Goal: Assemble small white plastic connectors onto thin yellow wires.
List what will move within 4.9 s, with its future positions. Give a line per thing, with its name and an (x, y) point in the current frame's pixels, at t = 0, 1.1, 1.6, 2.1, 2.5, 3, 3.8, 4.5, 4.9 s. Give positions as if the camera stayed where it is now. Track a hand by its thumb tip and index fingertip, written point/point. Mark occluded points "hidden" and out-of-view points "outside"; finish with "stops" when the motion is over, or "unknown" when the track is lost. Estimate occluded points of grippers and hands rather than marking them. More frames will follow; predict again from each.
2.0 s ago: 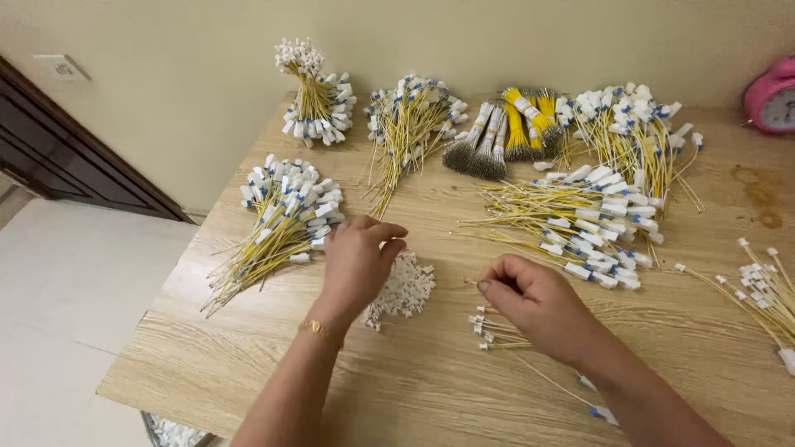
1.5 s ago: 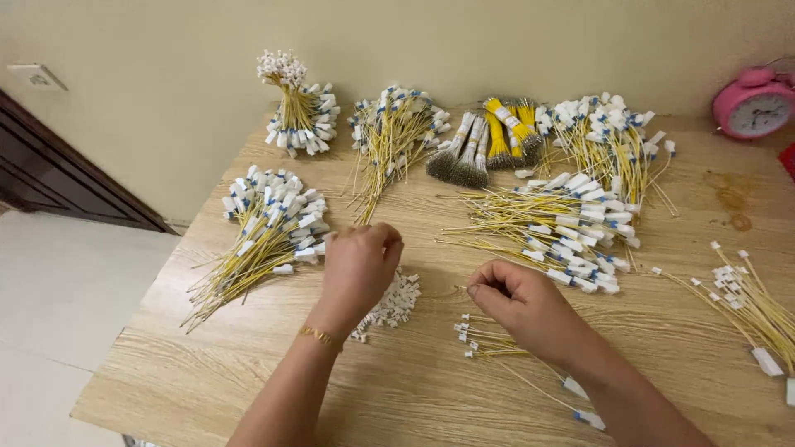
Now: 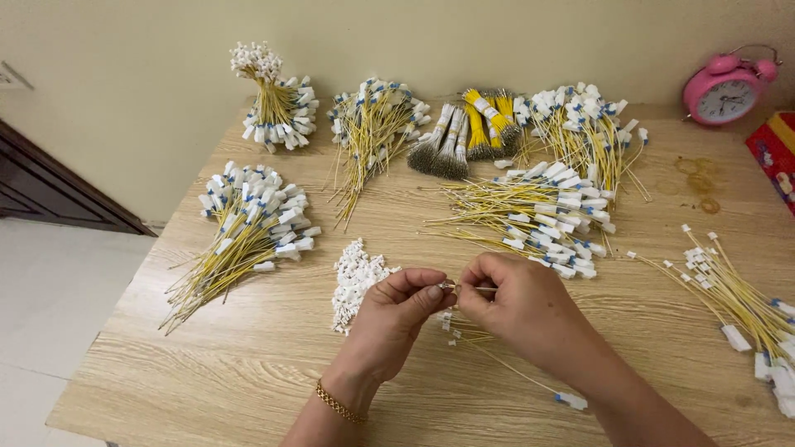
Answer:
yellow wire with white and blue plug: (482, 289) (520, 320) (520, 320) hidden hidden hidden hidden hidden hidden
yellow wire with white and blue plug: hidden (488, 237) (487, 229) (479, 278) (472, 279) (448, 279) (446, 279) (455, 275) (452, 278)
left hand: (437, 293)/(440, 281) (452, 306)/(459, 290) (454, 293)/(455, 272) (465, 293)/(468, 302) (444, 289)/(451, 292) (440, 291)/(446, 288) (432, 286)/(434, 284) (403, 267)/(399, 260) (403, 263)/(398, 263)
right hand: (466, 301)/(471, 300) (532, 243)/(522, 246) (517, 233)/(517, 228) (510, 273)/(515, 275) (467, 287)/(459, 276) (461, 284)/(454, 284) (457, 284)/(453, 287) (461, 283)/(458, 282) (462, 288)/(458, 287)

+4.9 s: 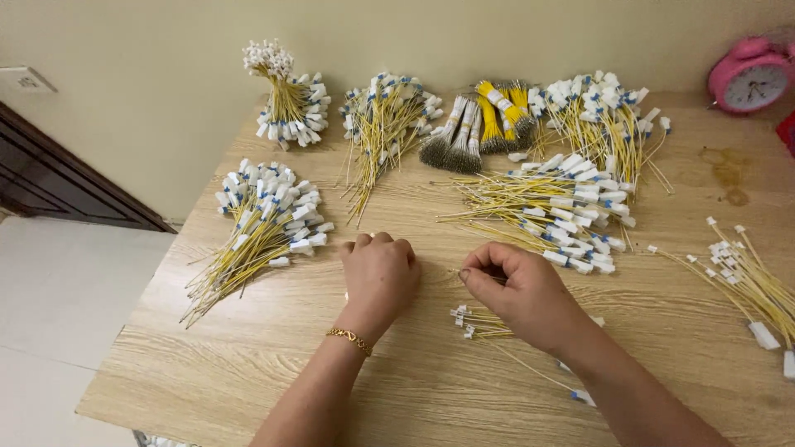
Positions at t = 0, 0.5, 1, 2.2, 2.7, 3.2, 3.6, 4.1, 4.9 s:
yellow wire with white and blue plug: (460, 273) (458, 274) (465, 276) (491, 285) (493, 286) (492, 288) (475, 286) (472, 286) (485, 305)
small white connector: hidden (439, 270) (447, 274) (452, 281) (453, 283) (455, 284) (456, 284) (458, 283) hidden
left hand: (412, 260)/(406, 260) (428, 269)/(440, 262) (433, 275)/(443, 269) (439, 282)/(447, 275) (442, 285)/(450, 279) (447, 287)/(455, 280) (450, 287)/(456, 278) (452, 285)/(459, 280) (469, 308)/(479, 301)
right hand: (469, 283)/(465, 282) (467, 278)/(464, 288) (472, 283)/(471, 288) (472, 292)/(475, 295) (474, 292)/(477, 294) (476, 292)/(478, 301) (475, 292)/(478, 297) (476, 290)/(478, 295) (489, 317)/(486, 318)

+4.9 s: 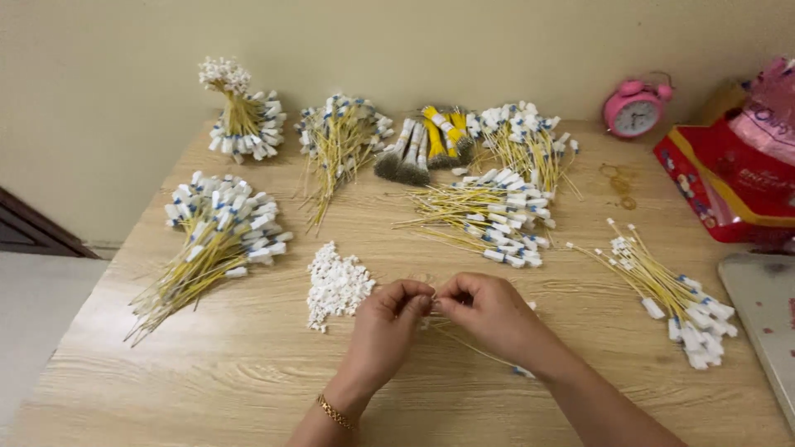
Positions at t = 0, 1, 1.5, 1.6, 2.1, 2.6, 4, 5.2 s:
yellow wire with white and blue plug: hidden (454, 285) (425, 284) (410, 289) (410, 289) (404, 298) (426, 284) (478, 303)
left hand: (425, 303)/(435, 297) (450, 290)/(448, 286) (404, 294)/(406, 303) (406, 297)/(404, 299) (399, 300)/(406, 298) (396, 307)/(394, 317) (399, 285)/(403, 278) (433, 300)/(435, 293)
right hand: (444, 310)/(441, 311) (479, 297)/(466, 289) (426, 295)/(416, 278) (416, 300)/(408, 297) (419, 300)/(413, 300) (413, 307)/(408, 307) (432, 289)/(430, 299) (515, 241)/(505, 239)

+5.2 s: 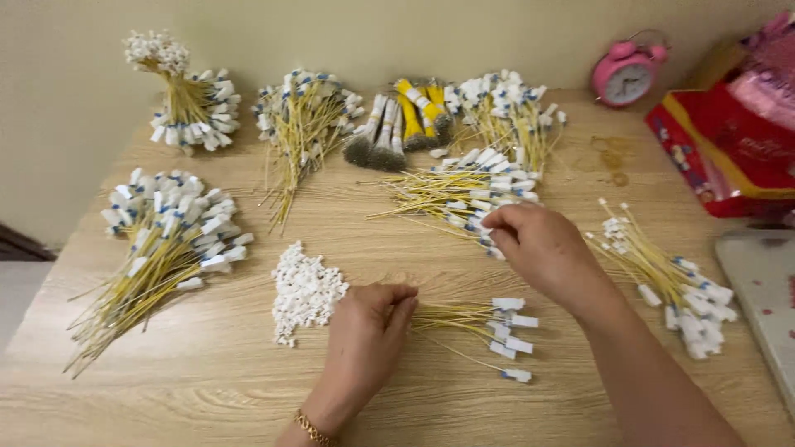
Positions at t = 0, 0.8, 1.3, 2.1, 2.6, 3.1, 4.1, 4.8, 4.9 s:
yellow wire with white and blue plug: (450, 231) (447, 229) (447, 225) (421, 267) (399, 280) (394, 286) (406, 272) (408, 282) (409, 282)
left hand: (412, 303)/(414, 294) (415, 292)/(414, 270) (420, 281)/(416, 253) (383, 286)/(390, 289) (390, 296)/(392, 290) (385, 294)/(389, 292) (330, 258)/(327, 256) (384, 291)/(386, 280) (383, 292)/(387, 280)
right hand: (497, 234)/(487, 232) (483, 240)/(480, 237) (478, 238)/(480, 236) (466, 258)/(456, 229) (407, 286)/(399, 282) (403, 300)/(398, 296) (414, 280)/(412, 281) (415, 285)/(410, 293) (414, 286)/(412, 295)

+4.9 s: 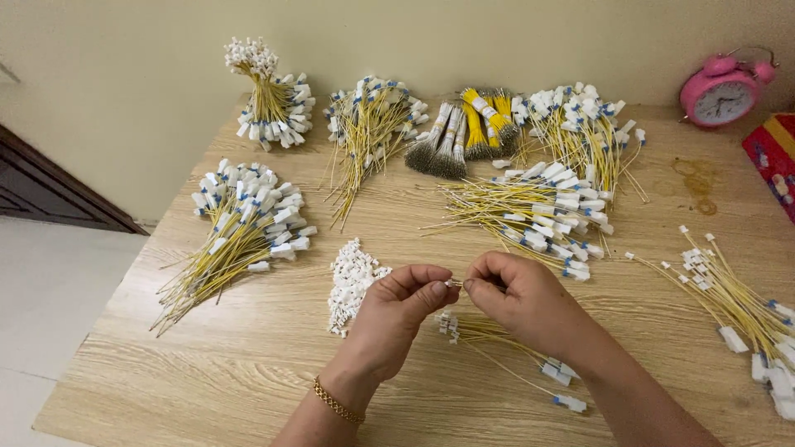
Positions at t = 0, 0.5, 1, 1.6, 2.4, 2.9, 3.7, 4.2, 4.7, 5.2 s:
yellow wire with white and blue plug: (467, 284) (488, 291) (514, 309) hidden hidden hidden hidden hidden hidden hidden
yellow wire with white and blue plug: hidden hidden (514, 248) (511, 286) (446, 281) (455, 276) (459, 270) (457, 275) stops
left hand: (442, 291)/(447, 279) (455, 297)/(459, 289) (467, 309)/(465, 295) (507, 296)/(507, 279) (441, 290)/(445, 290) (439, 285)/(447, 280) (363, 243)/(363, 237) (390, 267)/(385, 262) (391, 261)/(389, 256) (411, 276)/(418, 268)
right hand: (474, 289)/(470, 297) (471, 298)/(470, 302) (542, 276)/(552, 285) (538, 302)/(529, 291) (460, 284)/(459, 287) (469, 279)/(462, 285) (468, 279)/(463, 281) (468, 284)/(464, 284) (469, 284)/(465, 292) (465, 283)/(464, 293)

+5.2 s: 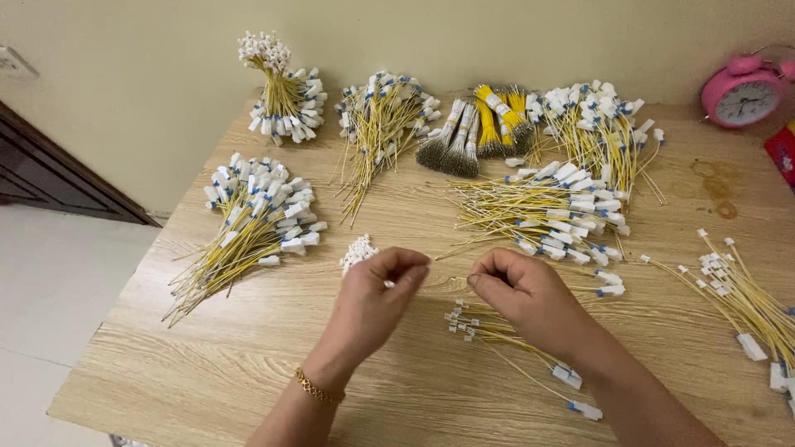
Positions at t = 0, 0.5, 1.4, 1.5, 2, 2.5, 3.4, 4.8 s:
yellow wire with white and blue plug: (468, 278) (461, 280) (468, 287) (472, 289) (498, 296) (532, 301) hidden hidden
yellow wire with white and blue plug: hidden hidden (574, 288) (574, 288) (574, 288) (567, 270) (481, 293) (451, 302)
small white connector: hidden hidden (449, 286) (452, 287) (470, 294) hidden hidden hidden
left hand: (422, 276)/(429, 268) (448, 287)/(450, 296) (439, 289)/(447, 279) (441, 291)/(450, 280) (462, 299)/(469, 294) (484, 317)/(483, 305) (425, 305)/(429, 308) (423, 313)/(420, 290)
right hand: (477, 284)/(475, 294) (471, 287)/(466, 291) (476, 293)/(472, 301) (477, 298)/(473, 305) (484, 303)/(484, 307) (609, 281)/(605, 277) (545, 298)/(531, 296) (455, 306)/(453, 309)

